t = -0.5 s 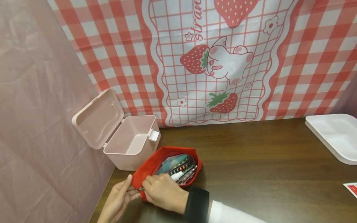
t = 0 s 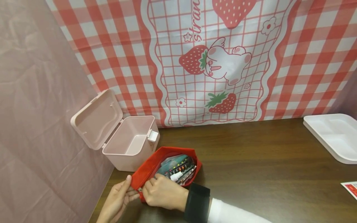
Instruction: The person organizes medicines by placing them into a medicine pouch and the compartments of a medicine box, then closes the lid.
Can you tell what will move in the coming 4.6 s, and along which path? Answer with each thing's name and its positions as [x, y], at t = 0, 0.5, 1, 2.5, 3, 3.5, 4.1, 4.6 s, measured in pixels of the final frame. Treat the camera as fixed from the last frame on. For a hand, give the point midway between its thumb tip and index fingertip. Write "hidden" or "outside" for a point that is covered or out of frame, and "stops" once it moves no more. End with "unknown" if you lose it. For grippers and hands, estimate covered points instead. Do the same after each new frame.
right hand: [151, 190] [150, 190] [150, 191] [153, 184] [153, 183] [156, 180] [164, 175] [177, 167]

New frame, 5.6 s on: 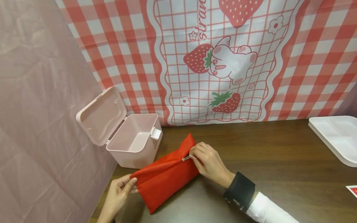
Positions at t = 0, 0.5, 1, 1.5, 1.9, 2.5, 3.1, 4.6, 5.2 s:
red zippered medicine pouch: [166, 174] [167, 175] [166, 174] [164, 173] [166, 175] [166, 175] [159, 168] [130, 134] [129, 132]
left hand: [142, 178] [139, 176] [137, 175] [135, 175] [138, 180] [154, 182] [145, 173] [124, 138] [124, 135]
right hand: [193, 154] [202, 150] [207, 145] [207, 145] [206, 152] [201, 164] [195, 156] [149, 146] [149, 145]

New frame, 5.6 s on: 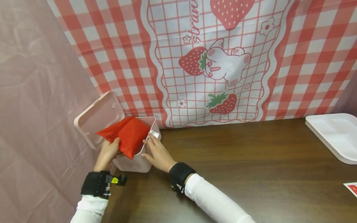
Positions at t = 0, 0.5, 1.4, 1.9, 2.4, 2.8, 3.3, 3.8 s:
red zippered medicine pouch: [128, 135] [131, 136] [129, 141] [130, 143] [131, 142] [133, 142] [135, 142] [137, 142]
left hand: [123, 137] [127, 137] [116, 140] [126, 149] [129, 151] [130, 151] [133, 154] [136, 151]

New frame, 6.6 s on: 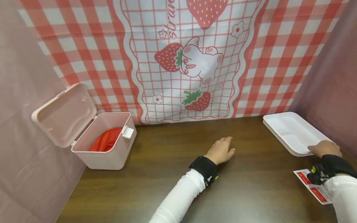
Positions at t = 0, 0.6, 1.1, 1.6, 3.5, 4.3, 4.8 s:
white compartment tray: hidden [273, 142] [263, 150] [248, 156] [205, 174] stops
red and white medicine sachets: [314, 186] [314, 186] [314, 186] [314, 186] hidden hidden [294, 178]
left hand: [236, 143] [251, 136] [241, 141] [224, 150] unknown

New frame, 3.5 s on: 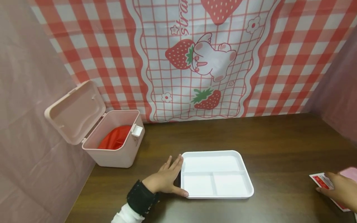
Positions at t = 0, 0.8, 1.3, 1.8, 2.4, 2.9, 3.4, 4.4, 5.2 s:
red and white medicine sachets: hidden hidden [312, 182] [273, 168] [233, 166] [206, 173] [199, 181] [200, 185] [199, 184]

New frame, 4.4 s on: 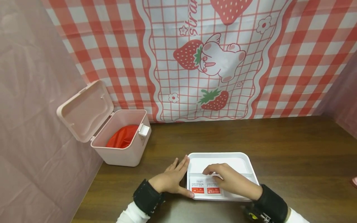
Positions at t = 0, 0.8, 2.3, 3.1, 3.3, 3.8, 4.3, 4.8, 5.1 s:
small pink pill case: [355, 181] [355, 181] hidden [316, 169] [298, 165] [255, 160] [224, 160] [209, 161] [206, 162]
right hand: [212, 175] [278, 164] unknown

